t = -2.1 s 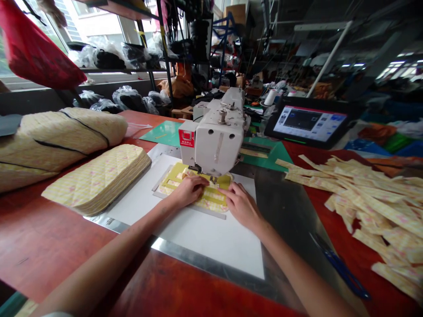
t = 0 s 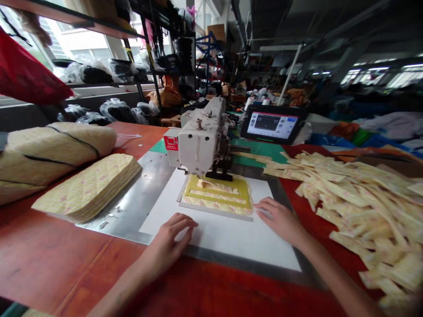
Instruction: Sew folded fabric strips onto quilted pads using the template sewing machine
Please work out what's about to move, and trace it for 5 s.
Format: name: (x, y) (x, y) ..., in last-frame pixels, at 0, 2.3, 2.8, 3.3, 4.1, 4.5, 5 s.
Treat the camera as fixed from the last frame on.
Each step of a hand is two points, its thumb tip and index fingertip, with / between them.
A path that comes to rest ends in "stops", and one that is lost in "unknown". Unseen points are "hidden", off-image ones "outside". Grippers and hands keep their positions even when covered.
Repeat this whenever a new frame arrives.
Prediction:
yellow quilted pad: (89, 183) (89, 183) (95, 177) (147, 207) (218, 207) (219, 207) (218, 198)
left hand: (192, 230)/(201, 230) outside (103, 185)/(97, 188) (131, 232)/(136, 238) (204, 218)/(205, 218) (192, 221)/(198, 219) (191, 203)/(193, 205)

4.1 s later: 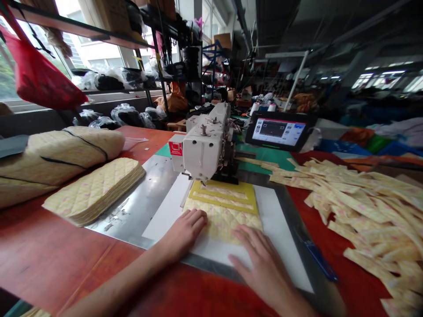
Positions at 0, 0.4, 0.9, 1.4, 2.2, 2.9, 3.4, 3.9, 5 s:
yellow quilted pad: (221, 214) (222, 214) (222, 205) (223, 202) (221, 202) (223, 203) (223, 203) (224, 203) (220, 202)
left hand: (206, 225)/(208, 225) (194, 227)/(200, 225) (194, 208)/(196, 211) (197, 208)/(197, 212) (192, 212)/(193, 211) (189, 210)/(190, 213) (189, 211)/(190, 214) (189, 210)/(191, 215) (191, 215)/(190, 211)
right hand: (235, 250)/(232, 232) (245, 244)/(241, 230) (239, 228)/(233, 219) (250, 224)/(237, 218) (247, 231)/(241, 220) (245, 231)/(243, 223) (248, 230)/(245, 223) (249, 229)/(246, 223) (340, 184)/(349, 191)

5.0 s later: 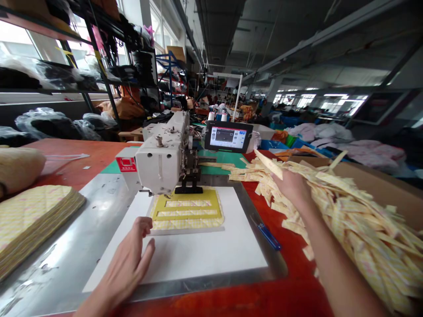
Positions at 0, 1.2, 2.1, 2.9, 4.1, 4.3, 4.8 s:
yellow fabric strip: (274, 170) (203, 284) (213, 282) (196, 200) (198, 205) (199, 203) (194, 201)
left hand: (154, 239)/(152, 234) (203, 239)/(198, 239) (200, 242)/(188, 244) (149, 232)/(152, 223) (167, 216)/(170, 212) (168, 216)/(171, 212) (155, 219)/(164, 211)
right hand: (272, 174)/(278, 178) (204, 240)/(204, 241) (205, 239)/(203, 241) (175, 205)/(169, 212) (181, 214)/(174, 208) (184, 212)/(177, 205) (184, 208)/(179, 205)

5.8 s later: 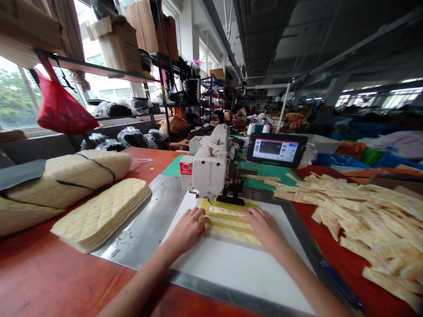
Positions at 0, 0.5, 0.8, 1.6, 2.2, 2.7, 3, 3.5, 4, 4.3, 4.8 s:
yellow fabric strip: (231, 212) (199, 209) (198, 207) (199, 206) (201, 207) (201, 208) (200, 206) (201, 207) (197, 204) (196, 203) (194, 202)
left hand: (205, 226)/(211, 223) (218, 226)/(219, 225) (220, 225)/(217, 223) (215, 218)/(218, 219) (219, 214)/(220, 214) (217, 219)/(215, 221) (218, 215)/(214, 215) (217, 216)/(215, 218) (209, 219)/(216, 215) (212, 217)/(215, 217) (211, 216)/(213, 215)
right hand: (255, 218)/(244, 215) (218, 218)/(213, 220) (219, 221)/(212, 214) (214, 219)/(214, 216) (219, 216)/(216, 215) (222, 213)/(223, 214) (214, 219)/(213, 222) (218, 217)/(214, 222) (220, 216)/(219, 214) (220, 217)/(218, 215) (219, 219)/(216, 218)

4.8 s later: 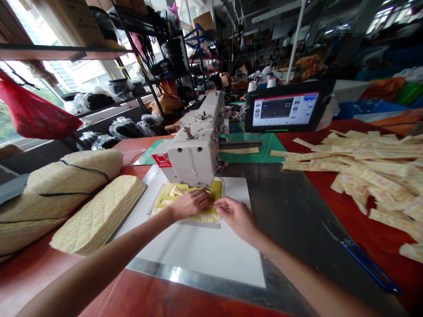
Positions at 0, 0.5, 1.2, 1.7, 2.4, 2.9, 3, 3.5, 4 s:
yellow quilted pad: (187, 203) (187, 203) (187, 203) (187, 203) (187, 203) (187, 203) (187, 203) (187, 203) (203, 207)
yellow fabric strip: (188, 192) (187, 192) (188, 192) (189, 192) (192, 190) (188, 190) (187, 192) (193, 193) (207, 194)
left hand: (209, 204)/(212, 202) (200, 202)/(212, 200) (198, 202)/(210, 199) (192, 204)/(210, 198) (202, 198)/(210, 197) (195, 197)/(204, 197) (196, 199)/(203, 199) (202, 202)/(209, 200) (179, 270)/(188, 261)
right hand: (216, 208)/(214, 206) (218, 207)/(212, 204) (217, 202)/(208, 196) (217, 204)/(209, 200) (223, 202)/(213, 196) (215, 203)/(208, 201) (216, 206)/(208, 203) (222, 208)/(214, 204) (238, 210)/(231, 209)

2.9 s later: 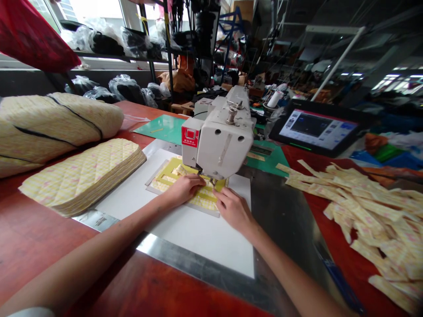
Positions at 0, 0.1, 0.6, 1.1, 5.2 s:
yellow quilted pad: (188, 187) (188, 187) (188, 187) (207, 197) hidden
yellow fabric strip: (194, 175) (193, 177) (199, 180) (212, 185) hidden
yellow quilted pad: (83, 170) (83, 170) (83, 170) (83, 170) (242, 243)
left hand: (200, 184)/(208, 187) (200, 187)/(207, 188) (206, 192)/(213, 191) (179, 253)/(189, 246) (205, 268)/(205, 264)
right hand: (219, 197)/(211, 192) (219, 200)/(211, 194) (225, 203)/(216, 197) (241, 209)/(233, 206) (300, 306)/(269, 278)

